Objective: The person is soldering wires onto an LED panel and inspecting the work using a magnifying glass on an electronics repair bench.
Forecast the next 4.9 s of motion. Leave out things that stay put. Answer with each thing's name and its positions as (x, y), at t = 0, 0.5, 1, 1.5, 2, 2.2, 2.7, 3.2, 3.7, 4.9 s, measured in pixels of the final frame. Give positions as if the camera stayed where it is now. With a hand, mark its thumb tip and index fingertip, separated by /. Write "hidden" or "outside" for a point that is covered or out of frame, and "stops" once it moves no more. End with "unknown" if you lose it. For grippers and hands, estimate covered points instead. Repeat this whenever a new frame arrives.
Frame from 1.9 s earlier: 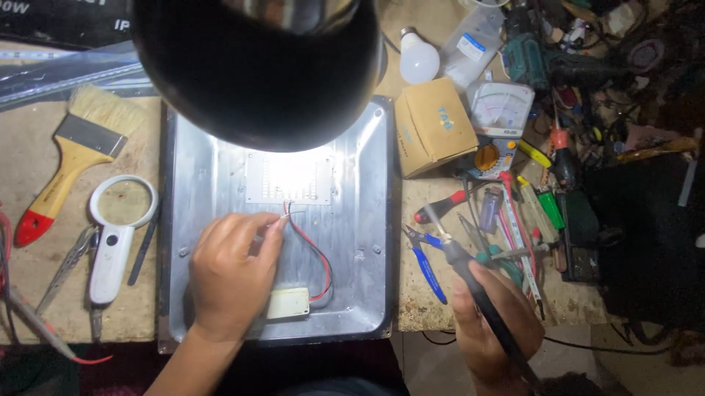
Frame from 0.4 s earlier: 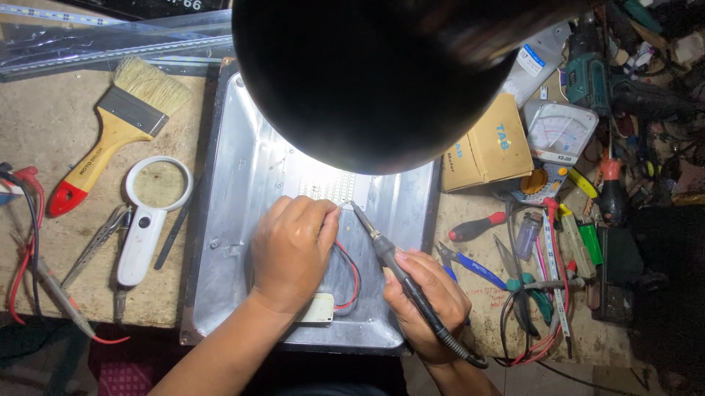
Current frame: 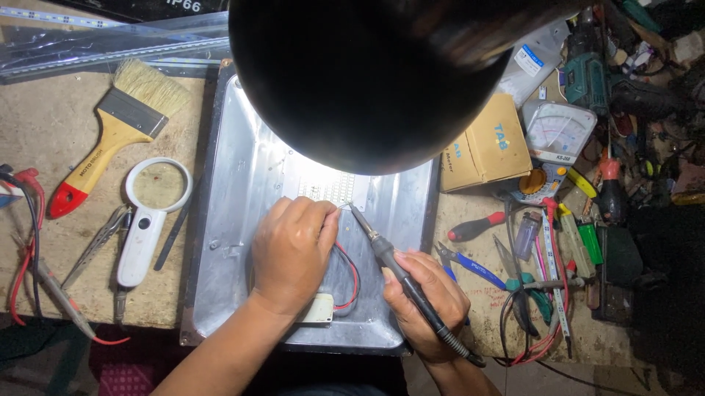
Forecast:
black soldering iron: (400, 275) (403, 273) (498, 311) (556, 317) outside (658, 377) (671, 382) outside (434, 281) (397, 270)
thin solder wire: (343, 206) (338, 206) (336, 214) (341, 222) (295, 227) (298, 229) (299, 233) (312, 237) (324, 189) (338, 203)
left hand: (333, 212)/(330, 216) (325, 210)/(324, 214) (327, 216)/(323, 221) (329, 226)/(325, 227) (287, 235)/(282, 229) (291, 236)/(285, 231) (293, 238)/(287, 233) (294, 249)/(295, 239) (308, 200)/(313, 193) (327, 207)/(327, 203)
right hand: (388, 276)/(400, 258) (398, 286)/(410, 265) (486, 304)/(498, 291) (593, 348)/(576, 333) outside/(676, 391) (641, 366)/(653, 356) (655, 377)/(665, 364) outside (419, 278)/(430, 259) (389, 268)/(395, 255)

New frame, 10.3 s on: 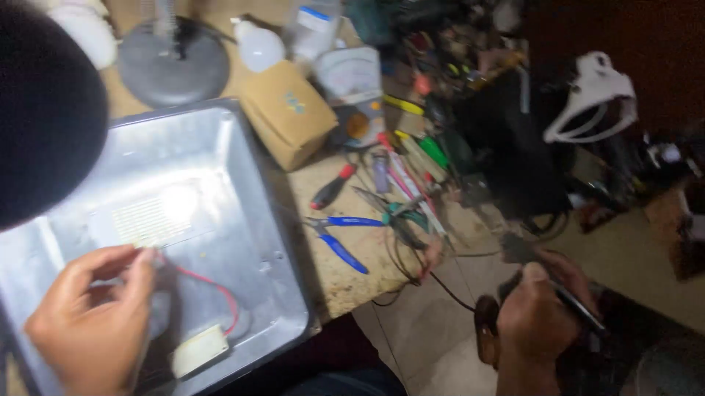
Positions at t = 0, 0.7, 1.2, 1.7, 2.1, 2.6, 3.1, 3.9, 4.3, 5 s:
black soldering iron: (540, 271) (530, 238) (543, 224) (534, 224) (525, 234) (529, 245) (549, 273) (545, 229) (536, 227) (511, 192)
thin solder wire: (197, 250) (189, 279) (191, 303) (193, 304) (192, 304) (196, 305) (201, 305) (200, 305) (204, 306) (220, 344)
left hand: (145, 248)/(131, 249) (197, 287)/(176, 287) (197, 312)/(178, 311) (198, 314)/(185, 311) (199, 313)/(187, 311) (200, 317)/(188, 314) (203, 319)/(189, 316) (202, 319)/(187, 316) (204, 320)/(189, 318) (190, 377)/(182, 386)
right hand: (533, 265)/(529, 263) (510, 238)/(513, 225) (542, 216)/(550, 266) (529, 223)/(539, 251) (506, 237)/(511, 224) (510, 247)/(511, 233) (547, 270)/(550, 268) (540, 214)/(531, 226) (523, 217)/(522, 219) (514, 184)/(513, 182)

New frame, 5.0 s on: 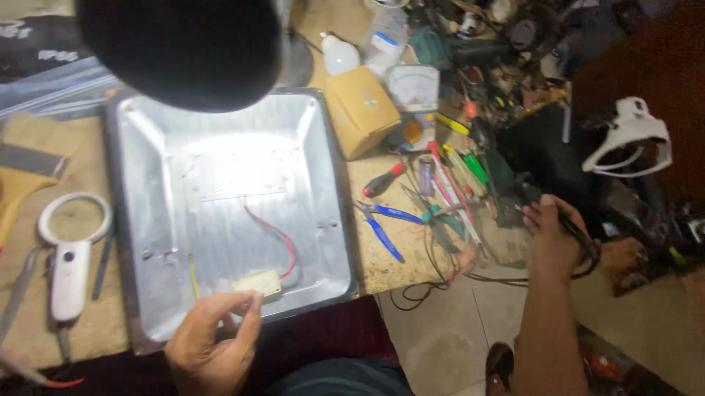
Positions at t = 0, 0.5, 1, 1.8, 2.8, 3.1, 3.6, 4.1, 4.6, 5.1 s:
black soldering iron: (545, 206) (529, 186) hidden hidden (537, 193) stops
white magnifying glass: (70, 250) (70, 250) (70, 250) (40, 254) (248, 219) (249, 218) (248, 219) (36, 265) (78, 255) (77, 250)
thin solder wire: (267, 293) (309, 308) (308, 326) (314, 320) stops
left hand: (254, 295)/(249, 299) (286, 326)/(287, 319) (251, 342)/(250, 334) (60, 269)/(22, 268) (243, 235)/(227, 214) (244, 235)/(227, 214) (243, 236)/(225, 213) (57, 284)/(6, 277) (98, 269)/(59, 264) (138, 305)/(131, 303)
right hand: (548, 200)/(547, 201) (537, 195)/(542, 189) (524, 218)/(522, 215) (385, 247)/(387, 235) (371, 245)/(369, 240) (370, 245)/(368, 240) (370, 245)/(367, 240) (378, 241)/(373, 234) (403, 240)/(402, 240) (390, 247)/(388, 241)

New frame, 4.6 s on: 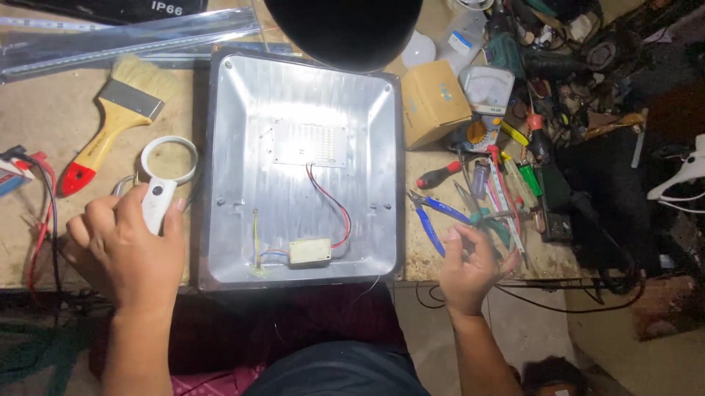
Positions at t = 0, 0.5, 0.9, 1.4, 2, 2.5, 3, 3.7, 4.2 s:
black soldering iron: (589, 218) (589, 218) (589, 218) (589, 218) (589, 218) (612, 233) (500, 198) (400, 179) (396, 176)
thin solder wire: (367, 290) (367, 290) (367, 290) (367, 290) (334, 232) (302, 175) (310, 141) (319, 159) (318, 159)
left hand: (174, 204)/(146, 192) (207, 242)/(202, 239) (192, 251)/(188, 247) (339, 328)/(332, 306) (305, 294)/(310, 272) (287, 194)/(288, 186) (301, 162)/(294, 150) (301, 171)/(299, 170) (300, 169)/(301, 172)
right hand: (452, 232)/(451, 232) (439, 237)/(437, 230) (531, 231)/(535, 223) (609, 241)/(604, 239) (598, 246)/(604, 245) (625, 247)/(626, 242) (497, 205)/(504, 195) (389, 170)/(390, 166) (384, 172)/(383, 166)

